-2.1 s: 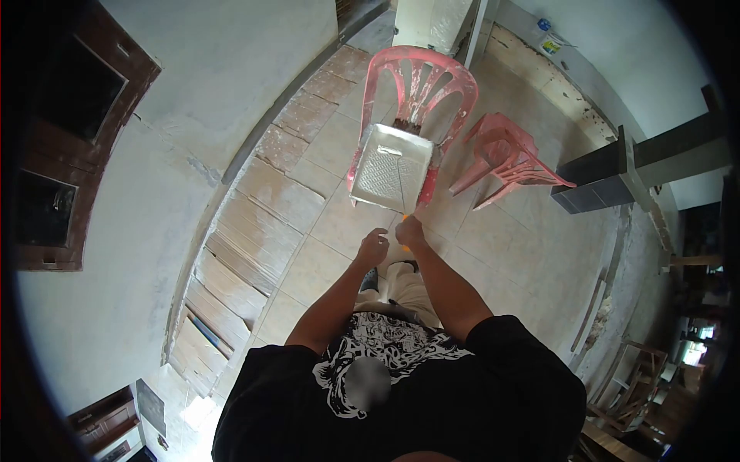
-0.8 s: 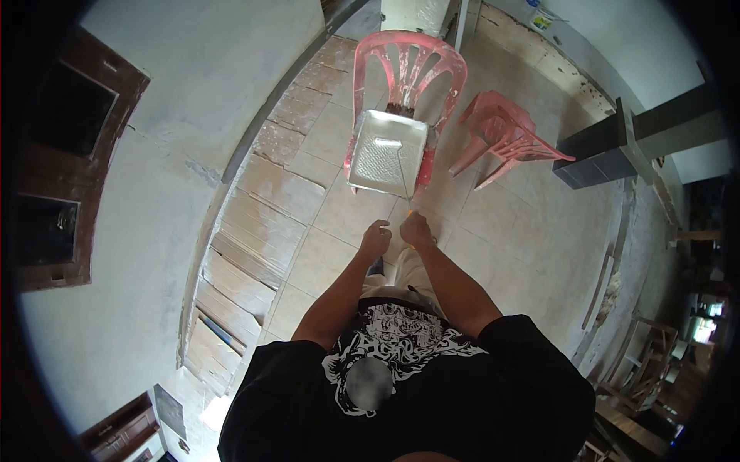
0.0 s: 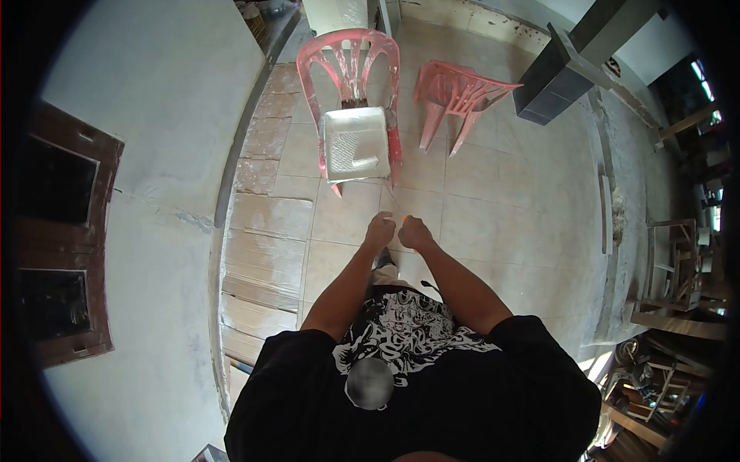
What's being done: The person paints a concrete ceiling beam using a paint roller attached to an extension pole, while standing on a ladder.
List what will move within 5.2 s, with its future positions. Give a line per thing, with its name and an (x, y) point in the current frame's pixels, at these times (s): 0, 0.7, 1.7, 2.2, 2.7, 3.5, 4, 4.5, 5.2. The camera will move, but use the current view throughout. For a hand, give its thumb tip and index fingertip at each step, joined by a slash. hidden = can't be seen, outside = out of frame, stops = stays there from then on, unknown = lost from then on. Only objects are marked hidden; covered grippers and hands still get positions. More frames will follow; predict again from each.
long paint roller with orange handle: (388, 191) (396, 221) (532, 336) outside outside outside outside outside outside
left hand: (392, 224)/(390, 214) (378, 264)/(380, 253) (443, 381)/(455, 375) outside outside outside outside outside outside
right hand: (401, 231)/(407, 225) (391, 250)/(391, 254) (444, 387)/(445, 385) outside outside outside outside outside outside

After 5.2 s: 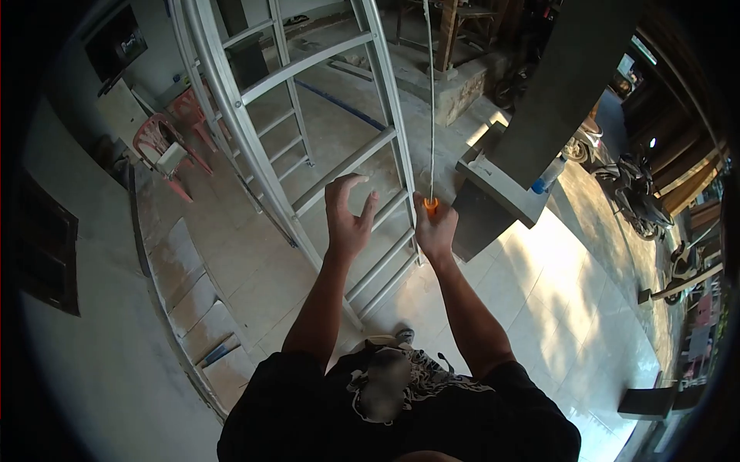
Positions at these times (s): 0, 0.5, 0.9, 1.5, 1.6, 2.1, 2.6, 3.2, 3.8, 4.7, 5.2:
long paint roller with orange handle: (432, 98) (379, 111) (382, 41) outside outside outside outside outside outside hidden hidden
left hand: (374, 195)/(364, 178) (361, 189)/(341, 171) (357, 137)/(332, 117) (272, 21)/(232, 4) (268, 2)/outside outside outside outside outside outside outside
right hand: (414, 194)/(424, 214) (377, 177)/(389, 195) (377, 110)/(389, 129) (379, 8)/(386, 21) outside outside outside outside outside outside outside

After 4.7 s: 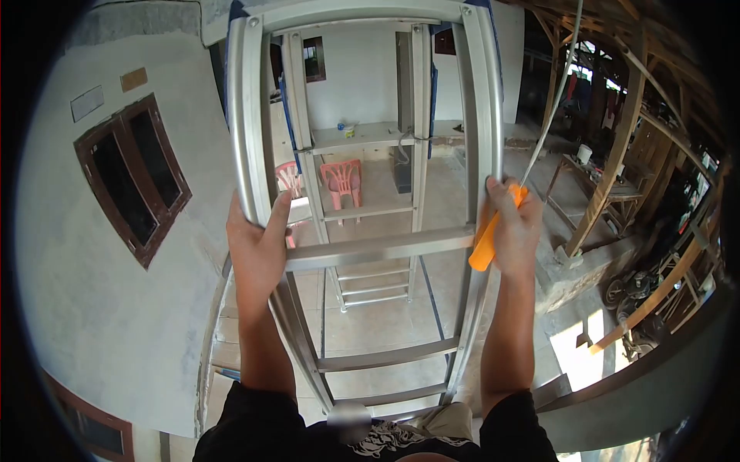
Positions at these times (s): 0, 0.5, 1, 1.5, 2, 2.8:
long paint roller with orange handle: (558, 96) (549, 74) (547, 9) (559, 1) (564, 9) (547, 8)
left hand: (287, 191)/(274, 189) (285, 208)/(272, 201) (286, 183)/(263, 167) (286, 83)/(265, 82) (288, 86)/(269, 85) (276, 71)/(251, 65)
right hand: (493, 179)/(490, 199) (495, 180)/(503, 194) (492, 98)/(501, 121) (494, 80)/(502, 106) (494, 87)/(503, 110) (488, 70)/(507, 88)

